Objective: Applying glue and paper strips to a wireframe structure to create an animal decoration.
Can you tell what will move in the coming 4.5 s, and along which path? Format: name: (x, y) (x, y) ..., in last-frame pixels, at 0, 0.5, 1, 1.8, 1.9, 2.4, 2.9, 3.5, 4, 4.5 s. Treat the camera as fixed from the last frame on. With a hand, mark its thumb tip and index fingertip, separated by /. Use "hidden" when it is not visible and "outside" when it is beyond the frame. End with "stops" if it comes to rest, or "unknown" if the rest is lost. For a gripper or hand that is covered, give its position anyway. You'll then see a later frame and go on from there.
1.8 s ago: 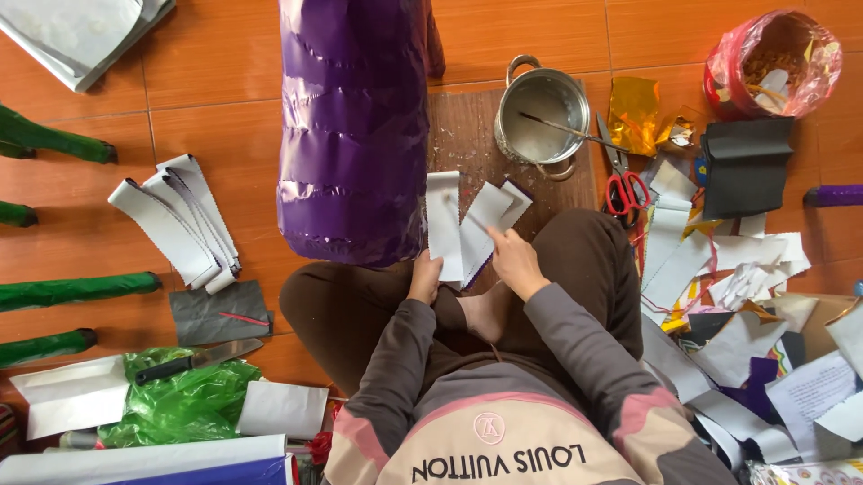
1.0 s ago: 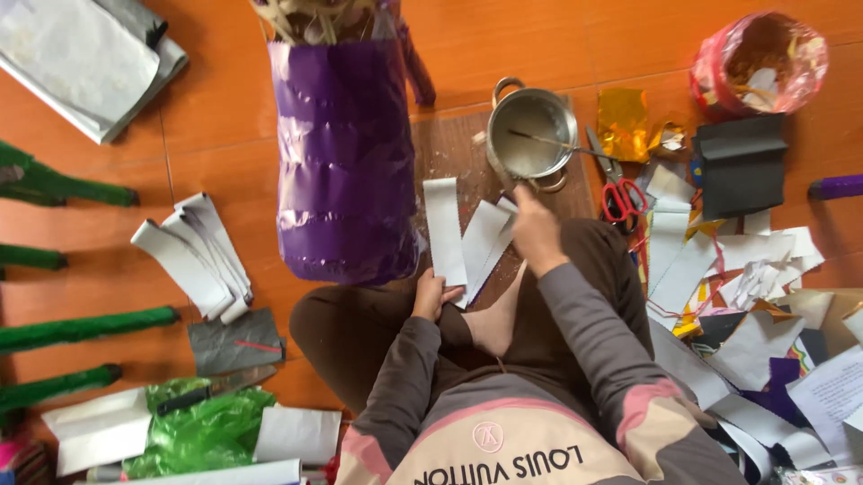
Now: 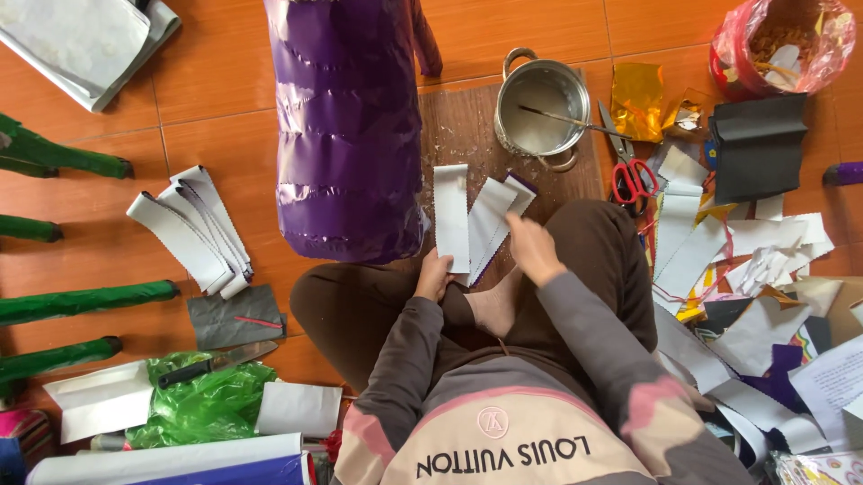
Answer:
purple paper strip with white back: (452, 218) (447, 198) (451, 179) (451, 220) (460, 229) (462, 246) (475, 299) (398, 245) (350, 176) (306, 67)
thin wooden glue stick: (485, 201) (496, 233) (489, 241) (533, 142) stops
left hand: (452, 252)/(454, 239) (459, 217)/(459, 204) (430, 186)/(443, 178) (426, 221)/(444, 208) (429, 221)/(445, 208) (429, 227)/(454, 219) (461, 287)/(454, 275) (287, 314)/(295, 302) (215, 138)/(246, 142) (145, 14)/(190, 32)
right hand: (512, 232)/(504, 221) (532, 275)/(526, 259) (534, 283)/(527, 267) (517, 210)/(515, 168) (498, 258)/(484, 249) (493, 279)/(495, 278) (481, 290)/(480, 269) (501, 188)/(484, 187) (441, 68)/(418, 88) outside/(360, 9)

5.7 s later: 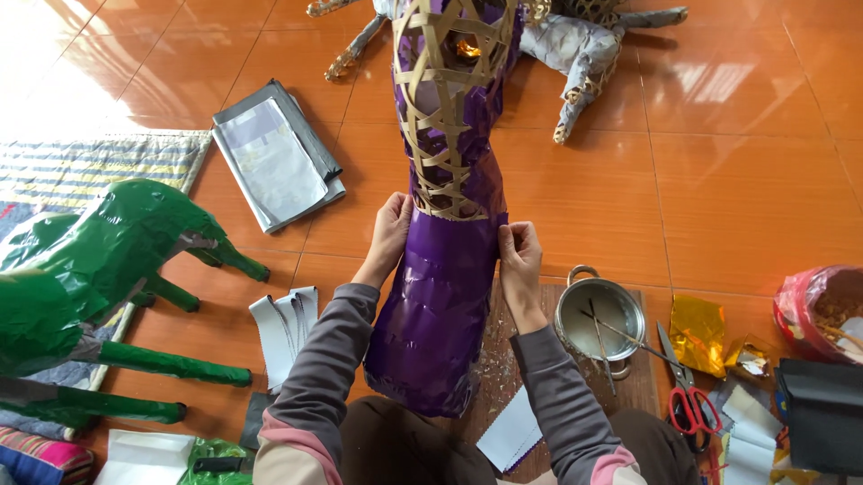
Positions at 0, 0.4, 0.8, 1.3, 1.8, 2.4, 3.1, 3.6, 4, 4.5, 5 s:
purple paper strip with white back: (454, 237) (453, 240) (452, 241) (449, 242) (444, 227) (434, 234) (434, 227) (439, 221) (439, 220) (429, 221) (425, 223)
left hand: (412, 196)/(420, 207) (413, 197)/(424, 205) (416, 197)/(427, 205) (427, 212)/(434, 213) (389, 204)/(392, 204) (388, 209)/(414, 216) (396, 198)/(424, 203) (395, 201)/(423, 208) (395, 197)/(427, 209) (392, 203)/(417, 211) (383, 202)/(411, 217)
right hand: (504, 226)/(501, 235) (506, 226)/(500, 237) (506, 225)/(494, 237) (500, 227)/(498, 232) (502, 231)/(507, 215) (483, 240)/(485, 212) (485, 237)/(489, 210) (490, 243)/(488, 214) (495, 228)/(499, 202) (488, 232)/(487, 204) (488, 242)/(496, 211)

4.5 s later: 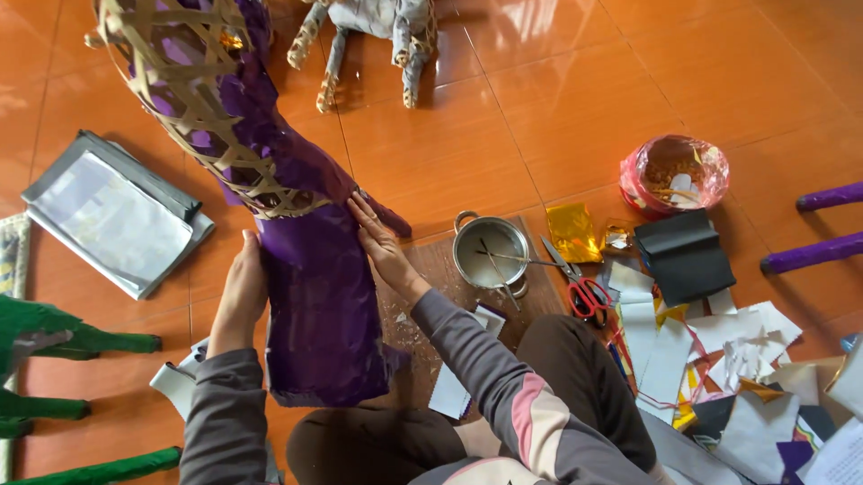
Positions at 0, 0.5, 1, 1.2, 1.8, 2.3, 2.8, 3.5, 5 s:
purple paper strip with white back: (307, 234) (304, 238) (278, 218) stops
wide white paper scrap: (636, 331) (636, 331) (636, 331) (636, 331) (636, 331) (677, 366) (665, 404) (652, 405) (656, 393)
left hand: (251, 232)/(286, 230) (242, 235)/(284, 238) (291, 424)/(304, 423) (384, 408)/(402, 404) (419, 393)/(429, 393) (426, 393)/(438, 392) (427, 396)/(438, 394) (412, 400)/(422, 399) (420, 409)/(428, 407)
right hand: (358, 229)/(348, 201) (365, 238)/(360, 205) (440, 380)/(435, 373) (462, 356)/(460, 350) (657, 424)/(661, 410) (672, 426)/(671, 413) (683, 408)/(685, 400) (652, 392)/(663, 379) (654, 394)/(642, 375)

